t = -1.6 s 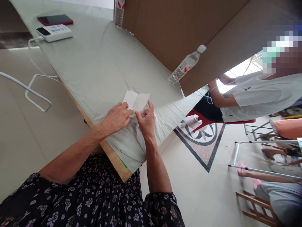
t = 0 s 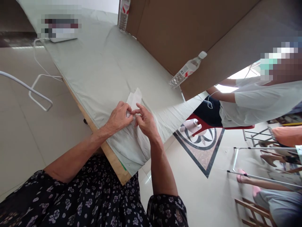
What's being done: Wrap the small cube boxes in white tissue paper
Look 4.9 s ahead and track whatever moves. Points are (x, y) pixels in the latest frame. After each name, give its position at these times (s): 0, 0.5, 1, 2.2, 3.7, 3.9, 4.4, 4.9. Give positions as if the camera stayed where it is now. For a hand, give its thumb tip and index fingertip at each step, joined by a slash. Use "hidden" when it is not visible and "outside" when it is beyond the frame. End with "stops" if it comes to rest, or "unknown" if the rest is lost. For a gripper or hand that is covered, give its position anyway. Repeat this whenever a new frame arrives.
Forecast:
white tissue paper: (134, 102) (135, 103) (135, 103) (133, 114) (132, 111) (133, 110) (133, 112) (132, 113)
left hand: (130, 115)/(130, 112) (130, 116)/(134, 107) (131, 116)/(133, 110) (131, 114)/(131, 112) (131, 118)/(130, 112) (132, 119)/(133, 109) (132, 119)/(133, 113) (134, 114)/(133, 108)
right hand: (136, 116)/(134, 103) (134, 104)/(138, 103) (134, 105)/(134, 106) (132, 117)/(132, 112) (135, 114)/(131, 110) (135, 114)/(129, 112) (139, 109)/(141, 103) (137, 110)/(135, 109)

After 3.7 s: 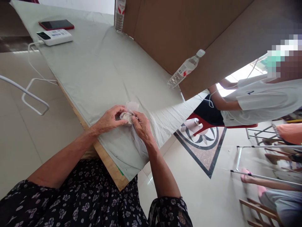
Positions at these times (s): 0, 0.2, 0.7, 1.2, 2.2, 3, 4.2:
left hand: (128, 121)/(127, 114) (128, 122)/(130, 111) (128, 122)/(130, 115) (130, 117)/(130, 110) (128, 115)/(127, 101) (126, 109)/(126, 103) (123, 109)/(124, 102)
right hand: (132, 116)/(128, 112) (132, 116)/(125, 114) (136, 111)/(138, 105) (133, 113)/(132, 111) (132, 103)/(131, 107) (126, 128)/(124, 119) (129, 116)/(132, 105)

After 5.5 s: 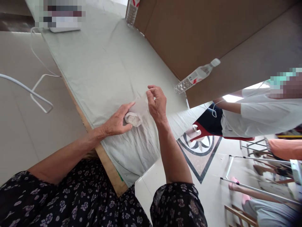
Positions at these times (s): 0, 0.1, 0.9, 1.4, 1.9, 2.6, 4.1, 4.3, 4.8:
white tissue paper: (137, 113) (137, 111) (138, 113) (143, 112) (144, 110) (140, 114) (134, 112) stops
small cube box with red print: (133, 119) (132, 120) (132, 120) (132, 119) (133, 116) (163, 116) stops
left hand: (130, 124)/(136, 103) (132, 125)/(136, 104) (134, 120)/(132, 109) (118, 105)/(116, 108) (128, 117)/(129, 114) (124, 115)/(121, 112) (123, 125)/(124, 106) (119, 125)/(120, 105) (123, 124)/(124, 107)
right hand: (147, 90)/(147, 94) (149, 86)/(148, 91) (143, 107)/(142, 111) (153, 111)/(153, 110) (158, 111)/(158, 109) (135, 138)/(131, 134) (134, 115)/(137, 107) (137, 114)/(139, 107) (139, 114)/(139, 107)

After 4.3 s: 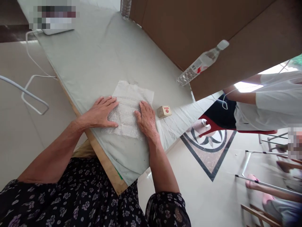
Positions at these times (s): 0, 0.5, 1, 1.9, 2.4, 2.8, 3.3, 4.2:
white tissue paper: (129, 109) (131, 110) (131, 110) (131, 110) (131, 110) (131, 110) (133, 103) (130, 107)
small cube box with red print: (164, 112) (164, 112) (164, 112) (130, 112) (130, 112) (130, 112) (132, 112) (130, 118)
left hand: (118, 122)/(118, 103) (122, 122)/(122, 105) (121, 124)/(123, 103) (120, 124)/(124, 103) (112, 134)/(119, 123) (120, 121)/(122, 123) (129, 110)/(126, 111) (128, 113)/(125, 116)
right hand: (136, 111)/(138, 103) (138, 111)/(139, 103) (163, 109)/(178, 103) (129, 118)/(129, 105) (130, 118)/(130, 103) (130, 117)/(132, 103) (134, 112)/(136, 113) (133, 114)/(135, 118)

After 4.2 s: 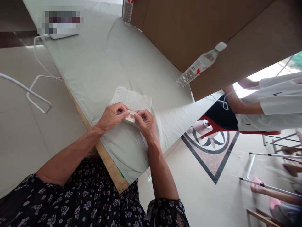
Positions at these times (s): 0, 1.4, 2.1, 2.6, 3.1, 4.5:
white tissue paper: (132, 106) (127, 105) (135, 103) (139, 110) (138, 107) (133, 103)
left hand: (130, 112)/(126, 115) (113, 111)/(106, 107) (124, 109)/(120, 111) (129, 115)/(129, 115) (129, 115)/(131, 116) (132, 113)/(131, 109)
right hand: (135, 113)/(136, 117) (128, 118)/(124, 116) (128, 118)/(124, 118) (147, 117)/(144, 115) (140, 116)/(150, 109) (133, 121)/(128, 103)

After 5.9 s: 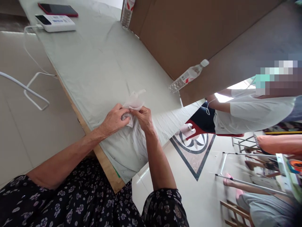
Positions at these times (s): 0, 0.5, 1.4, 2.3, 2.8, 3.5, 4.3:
white tissue paper: (134, 105) (131, 110) (126, 117) (126, 115) (125, 116) stops
left hand: (128, 117)/(131, 113) (127, 115)/(125, 104) (127, 119)/(129, 114) (126, 117)/(125, 101) (127, 117)/(126, 101) (125, 111)/(126, 102) (124, 113)/(126, 103)
right hand: (130, 108)/(130, 110) (129, 110)/(127, 113) (130, 114)/(129, 116) (128, 116)/(132, 108) (128, 108)/(129, 106) (124, 119)/(122, 117) (123, 123)/(125, 113)

